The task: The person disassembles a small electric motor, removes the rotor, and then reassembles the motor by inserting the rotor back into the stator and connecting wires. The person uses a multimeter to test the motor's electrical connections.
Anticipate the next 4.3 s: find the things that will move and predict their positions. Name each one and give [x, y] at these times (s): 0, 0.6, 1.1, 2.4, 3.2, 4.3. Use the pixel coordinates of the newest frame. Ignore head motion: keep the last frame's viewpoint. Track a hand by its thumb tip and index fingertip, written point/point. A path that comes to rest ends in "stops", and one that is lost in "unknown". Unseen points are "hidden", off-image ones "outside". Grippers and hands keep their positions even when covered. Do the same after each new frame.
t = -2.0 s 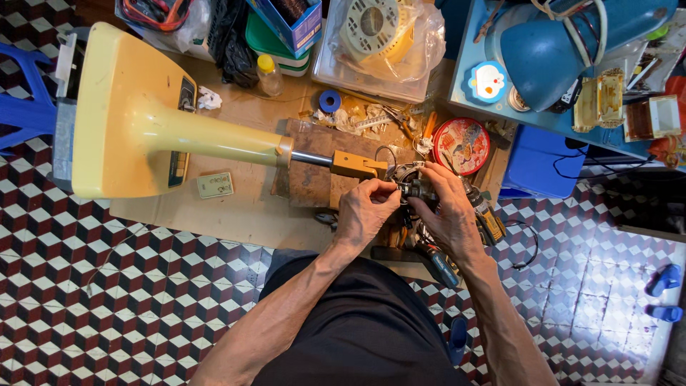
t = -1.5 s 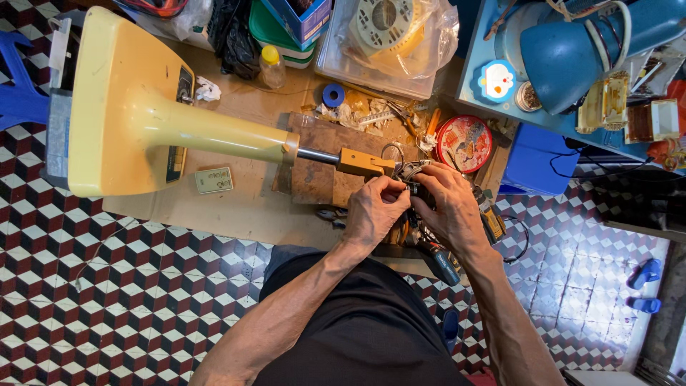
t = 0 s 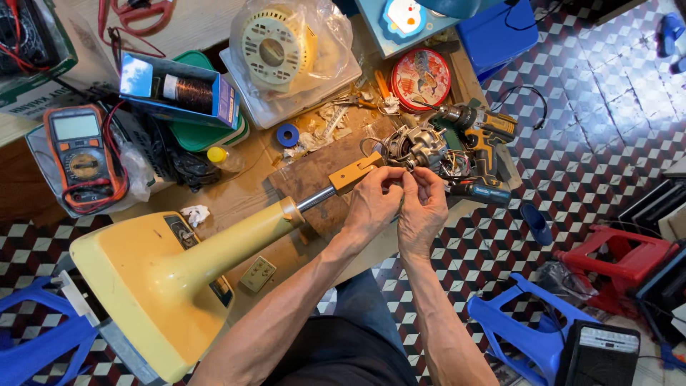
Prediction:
left hand: [395, 185]/[400, 174] [393, 176]/[401, 165] [399, 190]/[402, 175] [376, 189]/[358, 189] [375, 187]/[358, 193] [374, 194]/[357, 188]
right hand: [410, 177]/[415, 170] [402, 182]/[409, 182] [410, 189]/[418, 188] [412, 185]/[418, 179] stops

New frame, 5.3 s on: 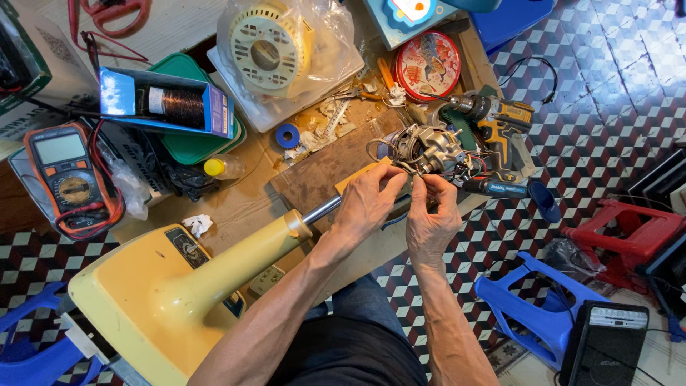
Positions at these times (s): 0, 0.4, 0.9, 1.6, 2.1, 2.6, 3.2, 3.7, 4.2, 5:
small metal electric fan motor with wires: [433, 149] [433, 152] [428, 159] [428, 163] [424, 153] [425, 146] [425, 149] stops
left hand: [401, 177]/[400, 175] [408, 177]/[408, 179] [405, 177]/[404, 183] [401, 186]/[396, 183] [400, 177]/[395, 171] [402, 168]/[395, 163] [403, 169]/[394, 162] [401, 168]/[397, 162] [403, 173]/[398, 167] [407, 178]/[402, 171]
right hand: [417, 180]/[425, 179] [415, 184]/[423, 184] [417, 215]/[420, 206] [399, 235]/[404, 227] [408, 244]/[411, 237] [396, 268]/[398, 260] [396, 280]/[398, 269] [399, 263]/[399, 252] [397, 257]/[397, 245] [391, 249]/[392, 236]

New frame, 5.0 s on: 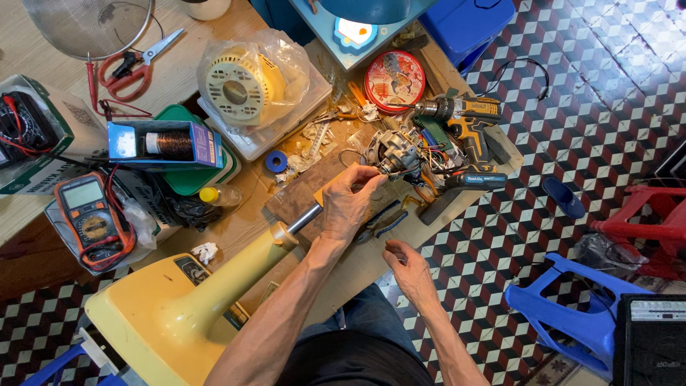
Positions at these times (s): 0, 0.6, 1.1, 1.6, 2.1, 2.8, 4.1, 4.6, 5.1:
right hand: [386, 253]/[389, 242] [392, 230]/[385, 223] [390, 188]/[387, 183] [393, 191]/[393, 184] [390, 193]/[389, 182] [390, 193]/[387, 184] [392, 192]/[391, 184] [400, 184]/[396, 175] [410, 205]/[408, 198]

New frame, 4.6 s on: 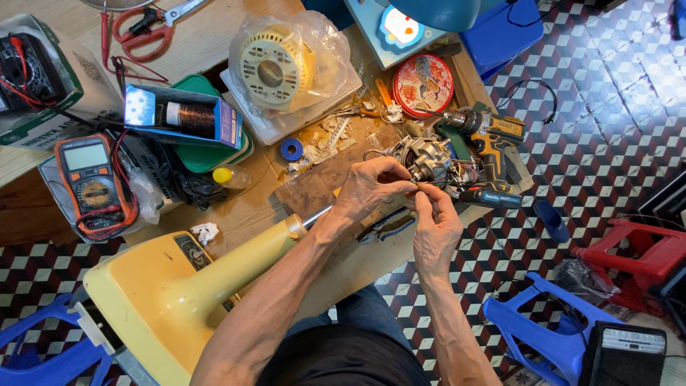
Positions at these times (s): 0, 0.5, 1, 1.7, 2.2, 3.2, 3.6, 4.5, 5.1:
small metal electric fan motor with wires: [427, 160] [427, 158] [427, 161] [426, 157] [426, 156] [427, 155] [426, 154] [427, 148] [435, 134]
left hand: [410, 186]/[407, 179] [413, 187]/[408, 181] [409, 185]/[403, 182] [405, 178]/[403, 183] [398, 172]/[409, 184] [401, 172]/[407, 184] [402, 172]/[409, 186] [405, 163]/[412, 177] [411, 142]/[430, 159]
right hand: [422, 195]/[418, 186] [426, 217]/[424, 209] [418, 237]/[413, 230] [418, 259]/[414, 251] [416, 267]/[412, 257] [415, 267]/[410, 257] [414, 268]/[410, 259] [413, 268]/[409, 259] [410, 272]/[407, 262]

